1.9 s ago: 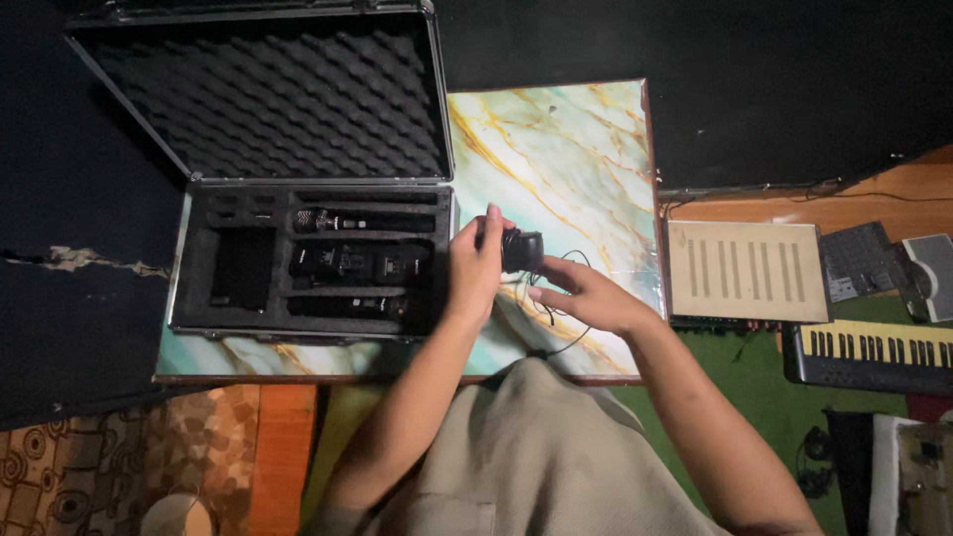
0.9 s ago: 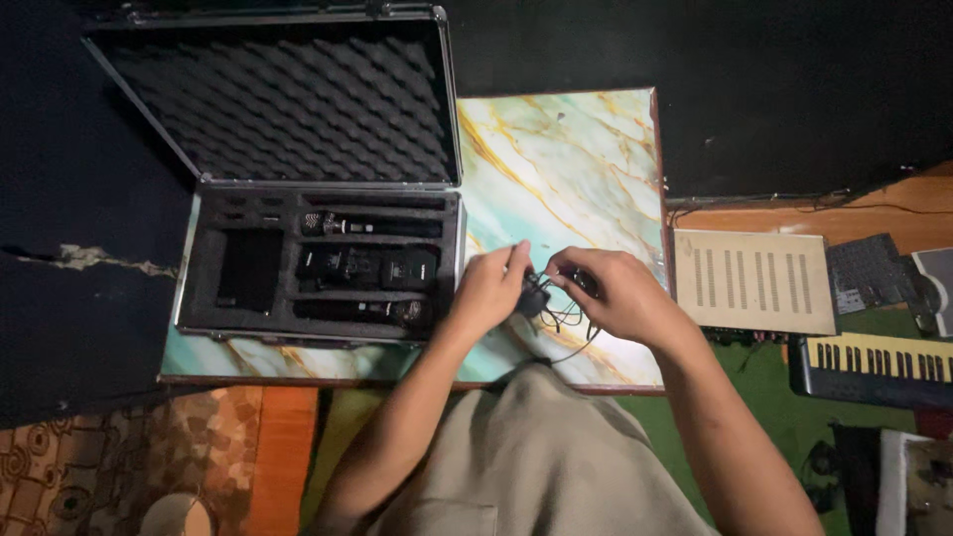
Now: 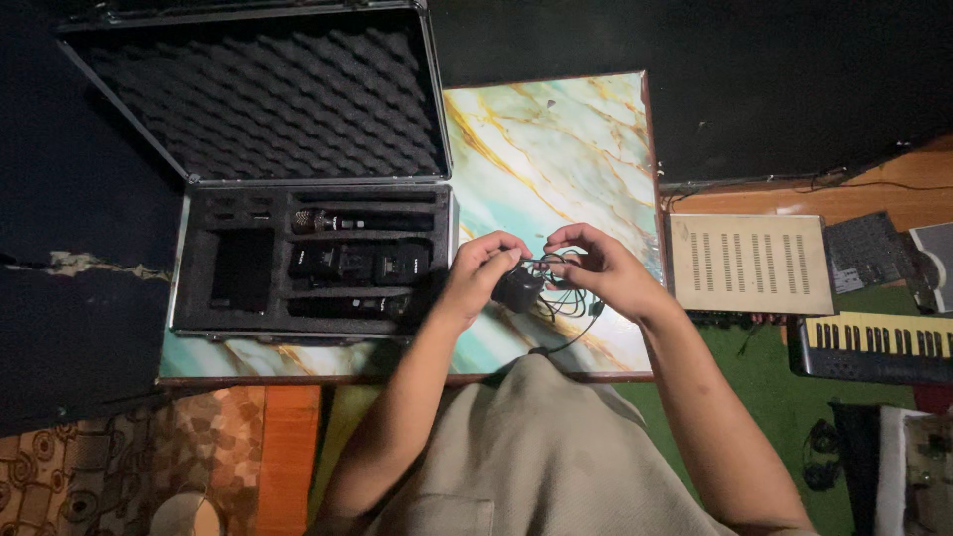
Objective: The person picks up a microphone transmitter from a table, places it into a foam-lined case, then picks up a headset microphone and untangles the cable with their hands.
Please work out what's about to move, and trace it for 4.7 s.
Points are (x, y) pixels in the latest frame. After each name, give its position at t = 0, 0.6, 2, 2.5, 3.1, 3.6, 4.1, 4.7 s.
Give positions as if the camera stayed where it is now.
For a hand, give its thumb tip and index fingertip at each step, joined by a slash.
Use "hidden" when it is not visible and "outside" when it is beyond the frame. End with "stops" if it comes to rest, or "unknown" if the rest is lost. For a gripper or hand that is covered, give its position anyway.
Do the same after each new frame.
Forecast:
black power adapter with cord: (515, 287) (499, 276) (515, 292) (514, 303) (506, 307) (475, 278) (524, 275) (545, 249)
left hand: (515, 255)/(526, 257) (489, 245)/(505, 247) (511, 262)/(517, 264) (518, 271)/(522, 275) (512, 273)/(524, 264) (465, 244)/(480, 253) (507, 238)/(526, 256) (543, 260)/(548, 227)
right hand: (562, 272)/(552, 243) (562, 270)/(551, 267) (555, 284)/(560, 292) (576, 271)/(580, 279) (608, 231)/(598, 243) (612, 271)/(613, 274) (546, 278)/(533, 258) (559, 271)/(555, 278)

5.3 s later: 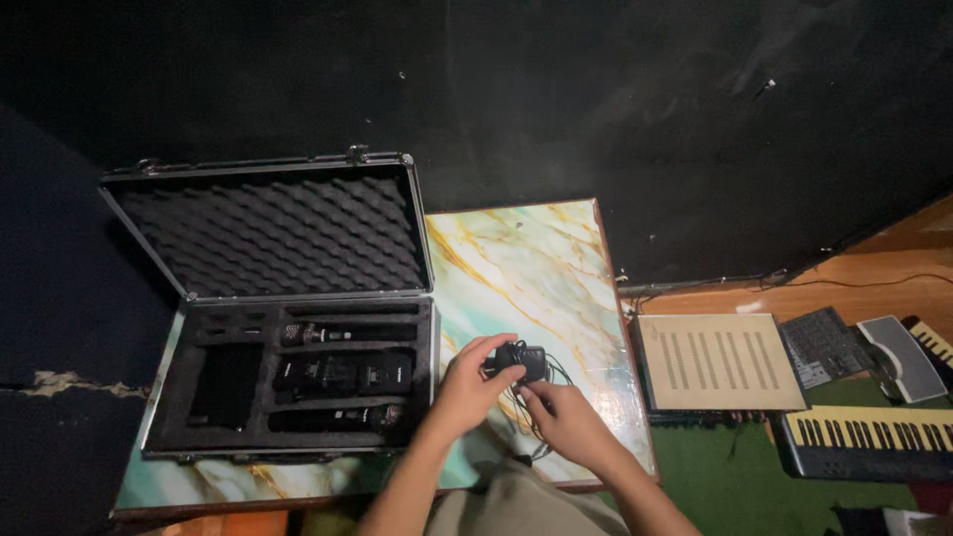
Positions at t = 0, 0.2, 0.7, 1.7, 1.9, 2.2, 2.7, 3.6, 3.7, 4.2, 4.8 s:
black power adapter with cord: (521, 362) (520, 364) (532, 396) (510, 355) (510, 365) (518, 404) (498, 340) (527, 386) (530, 383) (552, 388) (547, 385)
left hand: (522, 374)/(517, 340) (523, 376)/(510, 341) (523, 404)/(526, 369) (504, 370)/(499, 341) (502, 375)/(498, 345) (503, 409)/(513, 380) (480, 351)/(479, 329) (515, 400)/(522, 374) (516, 392)/(522, 368) (528, 379)/(536, 368) (560, 413)/(543, 362)
right hand: (525, 397)/(525, 402) (534, 416)/(527, 403) (542, 370)/(540, 368) (528, 410)/(520, 398) (532, 403)/(535, 391) (533, 391)/(535, 385) (510, 402)/(519, 392) (529, 403)/(548, 364) (534, 398)/(548, 367) (558, 417)/(553, 355) (562, 395)/(549, 365)

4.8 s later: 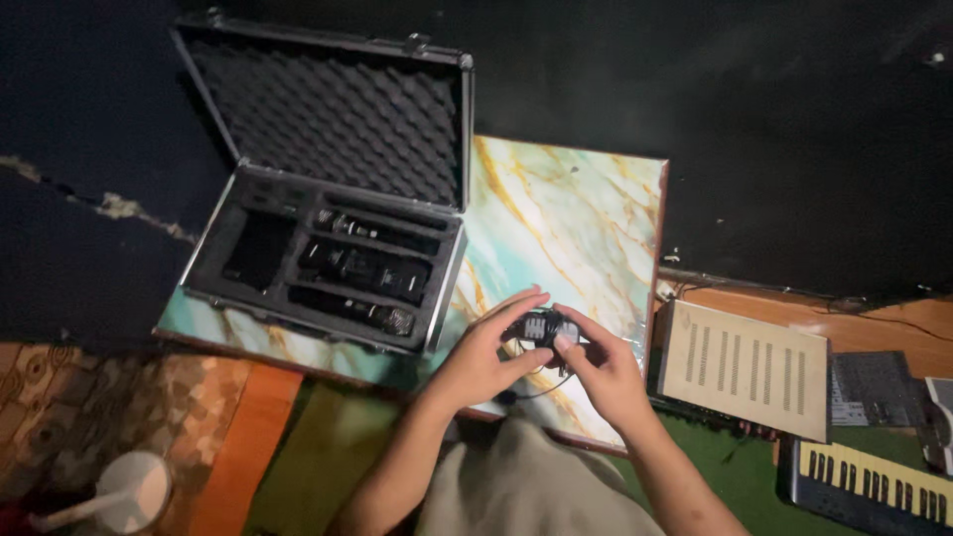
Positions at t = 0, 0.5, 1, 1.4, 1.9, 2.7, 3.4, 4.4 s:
black power adapter with cord: (543, 328) (424, 360) (204, 438) (90, 478) (68, 354) (205, 230) (262, 224) (254, 225)
left hand: (546, 356)/(545, 303) (416, 384)/(413, 340) (186, 471)/(177, 424) (77, 514)/(54, 470) (55, 371)/(41, 334) (187, 239)/(200, 208) (249, 234)/(251, 213) (234, 233)/(235, 204)
right hand: (557, 343)/(554, 311) (443, 373)/(431, 335) (232, 444)/(224, 403) (125, 475)/(105, 441) (105, 356)/(85, 326) (212, 249)/(226, 217) (272, 237)/(280, 214) (265, 239)/(280, 217)

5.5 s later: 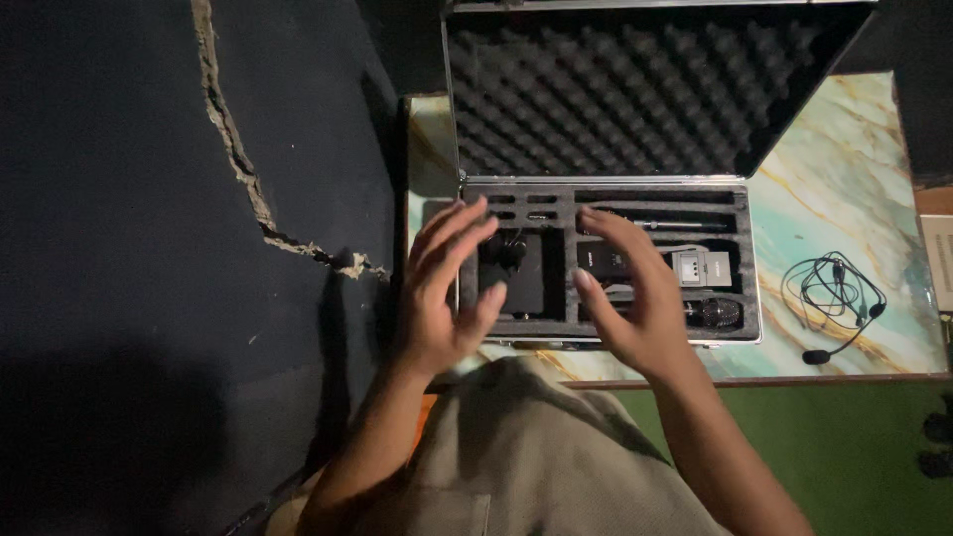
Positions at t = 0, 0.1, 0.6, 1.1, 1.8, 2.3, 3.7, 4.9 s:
black headset microphone with cable: (832, 301) (832, 301) (832, 301) (832, 301) (832, 301) (832, 301) (845, 298) outside
left hand: (499, 282)/(488, 222) (503, 308)/(492, 239) (540, 336)/(549, 284) (762, 455)/(794, 420) outside outside outside/(947, 283) outside
right hand: (582, 276)/(589, 223) (599, 295)/(608, 234) (672, 369)/(702, 317) outside outside outside (866, 311)/(871, 307) outside

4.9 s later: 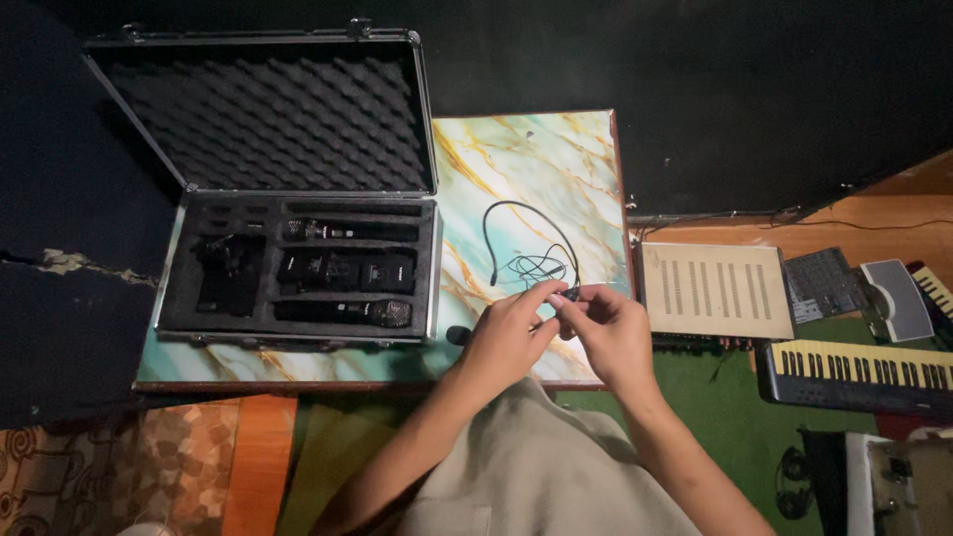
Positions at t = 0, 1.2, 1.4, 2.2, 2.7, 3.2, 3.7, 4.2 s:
black headset microphone with cable: (532, 265) (560, 285) (561, 291) (558, 272) (541, 263) (550, 288) (552, 295) (568, 306)
left hand: (560, 322)/(561, 285) (539, 337)/(560, 320) (540, 345)/(565, 330) (531, 323)/(549, 304) (531, 305)/(538, 283) (532, 326)/(540, 296) (538, 323)/(538, 299) (537, 341)/(540, 317)
right hand: (559, 301)/(564, 302) (598, 289)/(605, 257) (617, 275)/(631, 232) (638, 274)/(578, 268) (545, 327)/(552, 334) (559, 317)/(550, 307) (566, 314)/(542, 294) (601, 265)/(610, 259)

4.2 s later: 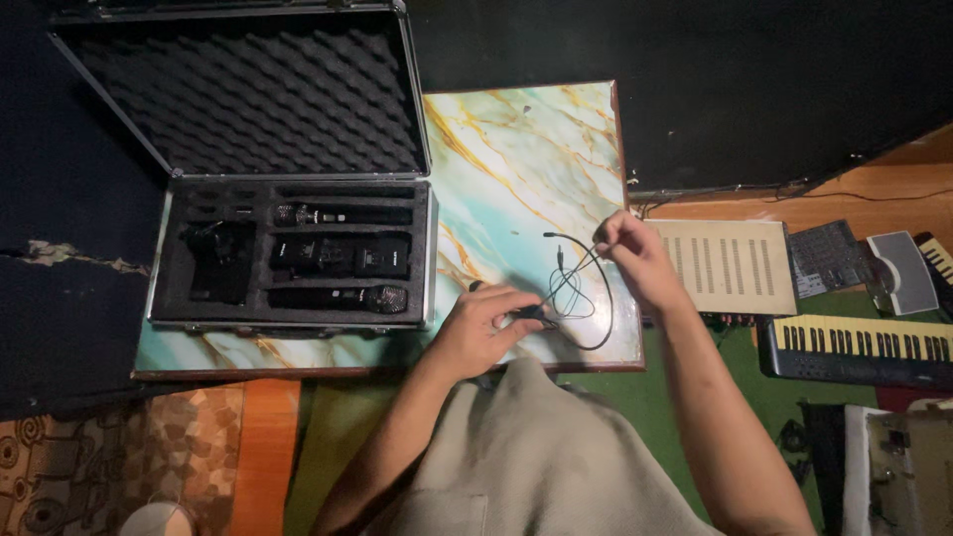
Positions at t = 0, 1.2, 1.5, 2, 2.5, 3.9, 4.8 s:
black headset microphone with cable: (567, 292) (543, 266) (526, 254) (545, 282) (565, 307) (572, 314) (534, 258)
left hand: (536, 329)/(538, 305) (518, 288)/(517, 262) (516, 277)/(514, 255) (530, 303)/(532, 283) (540, 331)/(544, 311) (531, 332)/(543, 310) (521, 281)/(521, 262)
right hand: (602, 249)/(611, 242) (554, 259)/(538, 250) (524, 302)/(521, 294) (556, 273)/(562, 263) (567, 244)/(564, 241) (577, 232)/(586, 231) (554, 335)/(550, 314)

